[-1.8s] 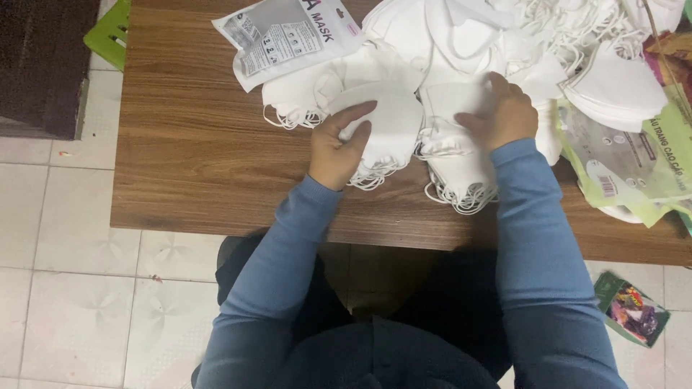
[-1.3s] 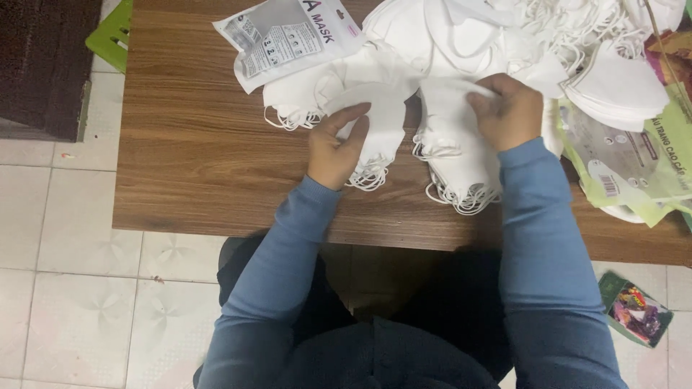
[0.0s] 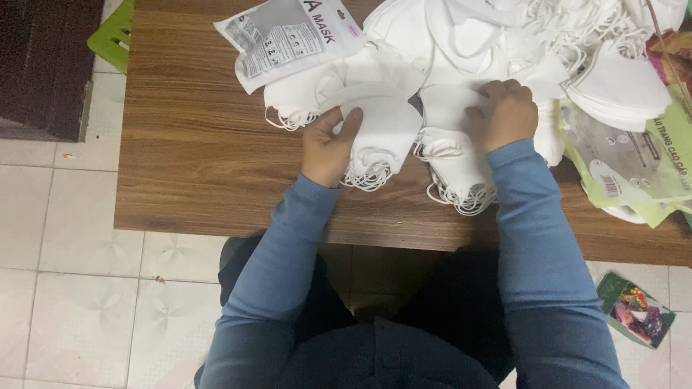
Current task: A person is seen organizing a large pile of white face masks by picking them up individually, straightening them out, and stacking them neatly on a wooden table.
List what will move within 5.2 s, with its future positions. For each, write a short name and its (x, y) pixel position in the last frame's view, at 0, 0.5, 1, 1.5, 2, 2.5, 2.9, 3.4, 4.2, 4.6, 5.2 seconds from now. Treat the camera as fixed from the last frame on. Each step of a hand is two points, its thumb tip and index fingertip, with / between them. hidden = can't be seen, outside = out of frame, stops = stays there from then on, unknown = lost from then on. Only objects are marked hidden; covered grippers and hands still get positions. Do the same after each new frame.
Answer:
stack of white face masks: (378, 123) (368, 121) (382, 130) (391, 133) (380, 122) (376, 119) (388, 134) (385, 130) (290, 75) (384, 124) (383, 134)
white face mask: (454, 110) (456, 102) (400, 132) (400, 135) hidden hidden hidden hidden hidden hidden hidden
white face mask: hidden hidden hidden hidden (454, 108) (468, 95) (412, 133) (390, 128) hidden hidden hidden
small bundle of white masks: hidden hidden hidden hidden hidden hidden hidden hidden (378, 139) (474, 97) hidden
left hand: (354, 108)/(360, 108) (348, 110)/(349, 104) (353, 107)/(364, 113) (367, 113)/(374, 122) (351, 102)/(361, 105) (350, 109)/(355, 105) (363, 110)/(372, 118) (365, 112)/(368, 118) (253, 78)/(260, 67) (350, 108)/(348, 101) (366, 119)/(366, 114)
right hand: (476, 108)/(484, 90) (483, 92)/(488, 79) (422, 115)/(424, 105) (416, 118)/(420, 108) (459, 114)/(482, 91) (490, 87)/(496, 79) (430, 113)/(434, 107) (415, 112)/(420, 106) (392, 145)/(402, 119) (488, 107)/(512, 74) (506, 90)/(512, 80)

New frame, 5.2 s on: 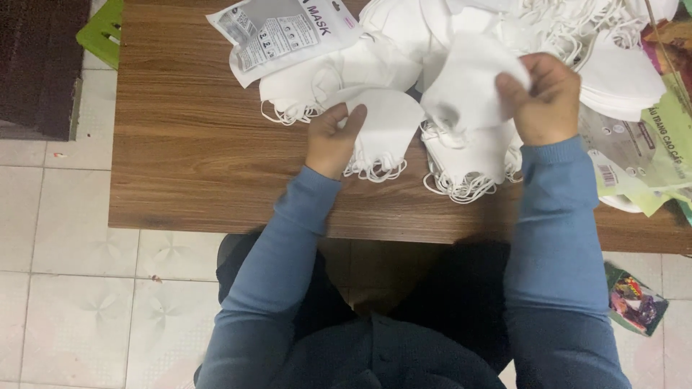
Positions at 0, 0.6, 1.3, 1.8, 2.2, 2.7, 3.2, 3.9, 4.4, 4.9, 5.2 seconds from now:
white face mask: (474, 84) (400, 136) hidden hidden hidden hidden hidden hidden hidden hidden hidden
white face mask: hidden (465, 78) (459, 90) (475, 72) (399, 109) (391, 121) hidden hidden hidden hidden hidden
white face mask: hidden hidden hidden hidden hidden hidden (463, 91) (462, 93) (449, 91) (396, 125) (394, 127)
left hand: (360, 113)/(361, 108) (376, 114)/(376, 116) (364, 115)/(356, 110) (356, 111)/(352, 106) (352, 98)/(356, 98) (355, 101)/(358, 98) (357, 102)/(360, 102) (364, 109)/(361, 109) (374, 124)/(369, 106) (357, 103)/(365, 103) (362, 105)/(369, 104)
right hand: (502, 81)/(508, 71) (418, 124)/(421, 119) (478, 103)/(491, 86) (504, 80)/(522, 54) (427, 105)/(435, 84) (412, 114)/(418, 96) (477, 104)/(491, 84) (475, 99)/(485, 93) (471, 106)/(482, 81) (419, 115)/(428, 104) (414, 116)/(424, 107)

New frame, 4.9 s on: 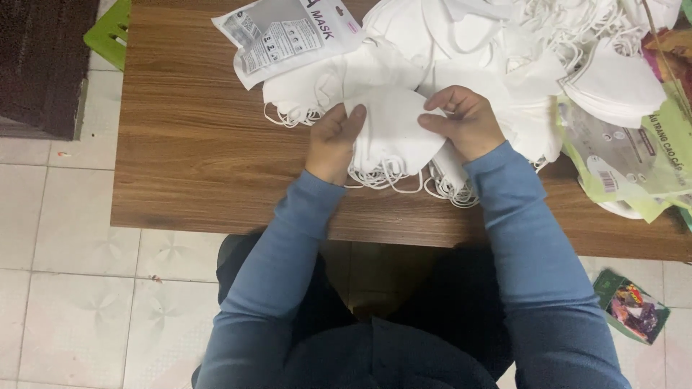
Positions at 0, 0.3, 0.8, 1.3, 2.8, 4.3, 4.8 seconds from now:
stack of white face masks: (387, 132) (389, 133) (389, 134) (386, 134) (375, 125) (380, 128) (368, 124)
white face mask: hidden hidden hidden hidden hidden (448, 107) (425, 112)
left hand: (359, 105)/(368, 106) (364, 108)/(371, 107) (367, 107)/(372, 103) (370, 115)/(361, 81) (369, 124)/(372, 107) (363, 116)/(366, 117) (357, 108)/(364, 111)
right hand: (420, 119)/(430, 108) (416, 119)/(425, 111) (410, 123)/(419, 114) (403, 122)/(418, 91) (492, 97)/(494, 84) (474, 102)/(481, 96) (451, 102)/(453, 86)

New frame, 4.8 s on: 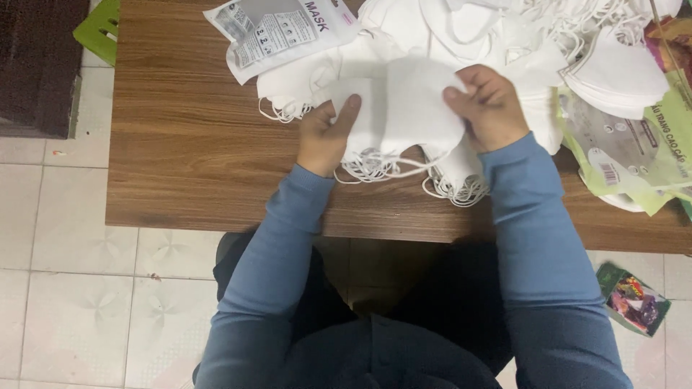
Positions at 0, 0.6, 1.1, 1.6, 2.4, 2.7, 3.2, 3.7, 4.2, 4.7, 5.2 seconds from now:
stack of white face masks: (365, 119) (389, 130) (378, 123) (376, 123) (387, 138) (398, 155) (377, 121) (359, 133) (357, 134) (362, 134) (369, 136)
white face mask: (424, 106) (394, 128) hidden hidden hidden hidden hidden hidden hidden hidden hidden
white face mask: hidden hidden (450, 90) (445, 99) (390, 135) hidden hidden hidden hidden hidden hidden
left hand: (354, 103)/(361, 106) (374, 106)/(377, 123) (357, 108)/(362, 110) (353, 106)/(360, 109) (379, 117)/(375, 121) (387, 130)/(375, 84) (348, 86)/(342, 86) (328, 78)/(345, 97) (327, 82)/(347, 95) (329, 85)/(349, 101) (332, 85)/(352, 102)
right hand: (450, 96)/(452, 79) (410, 112)/(415, 106) (462, 106)/(475, 81) (466, 101)/(472, 96) (400, 119)/(410, 98) (394, 154)/(394, 112) (374, 130)/(400, 102) (378, 150)/(383, 122) (389, 135)/(385, 116) (394, 130)/(402, 83) (385, 142)/(390, 116)

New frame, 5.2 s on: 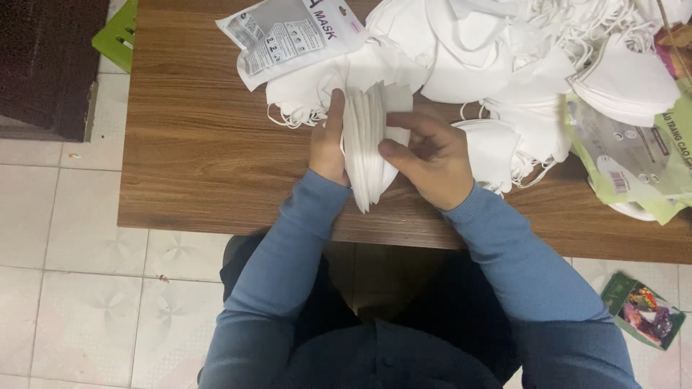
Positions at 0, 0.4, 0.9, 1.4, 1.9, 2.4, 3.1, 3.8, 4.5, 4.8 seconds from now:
stack of white face masks: (372, 140) (372, 140) (372, 141) (373, 141) (374, 141) (375, 143) (376, 144) (377, 143) (378, 145) (399, 106)
left hand: (336, 90)/(356, 107) (336, 94)/(352, 100) (334, 86)/(354, 103) (335, 92)/(358, 108) (336, 91)/(357, 107) (338, 92)/(356, 104) (338, 93)/(353, 104) (336, 98)/(354, 108) (361, 100)/(350, 95) (357, 128)/(338, 64)
right hand: (387, 146)/(393, 121) (393, 142)/(403, 98) (392, 139)/(392, 116) (389, 138)/(399, 95) (385, 144)/(388, 115) (384, 142)/(388, 113) (384, 137)/(388, 104) (379, 146)/(385, 106) (387, 162)/(402, 107) (422, 136)/(428, 110)

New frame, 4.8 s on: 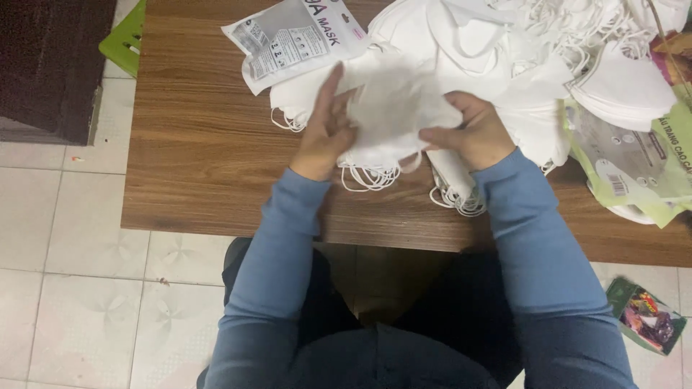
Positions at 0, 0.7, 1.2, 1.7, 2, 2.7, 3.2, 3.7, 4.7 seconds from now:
stack of white face masks: (398, 108) (393, 99) (426, 104) (434, 109) (449, 107) (437, 121) (397, 145) (416, 139) (372, 124)
plastic 9A MASK pouch: (295, 41) (295, 41) (295, 41) (290, 37) (321, 115) (316, 134) (318, 134) (331, 143) (361, 140)
left hand: (357, 129)/(338, 67) (388, 140)/(377, 115) (241, 68)/(210, 64) (220, 65)/(219, 62) (252, 104)/(245, 98) (365, 181)/(350, 135) (369, 135)/(364, 132) (384, 142)/(384, 113) (417, 166)/(428, 138)
right hand: (421, 138)/(426, 112) (424, 117)/(439, 81) (437, 110)/(438, 92) (455, 99)/(457, 81) (480, 94)/(474, 81) (453, 110)/(455, 86) (400, 140)/(400, 110) (414, 130)/(418, 113) (390, 139)/(391, 122)

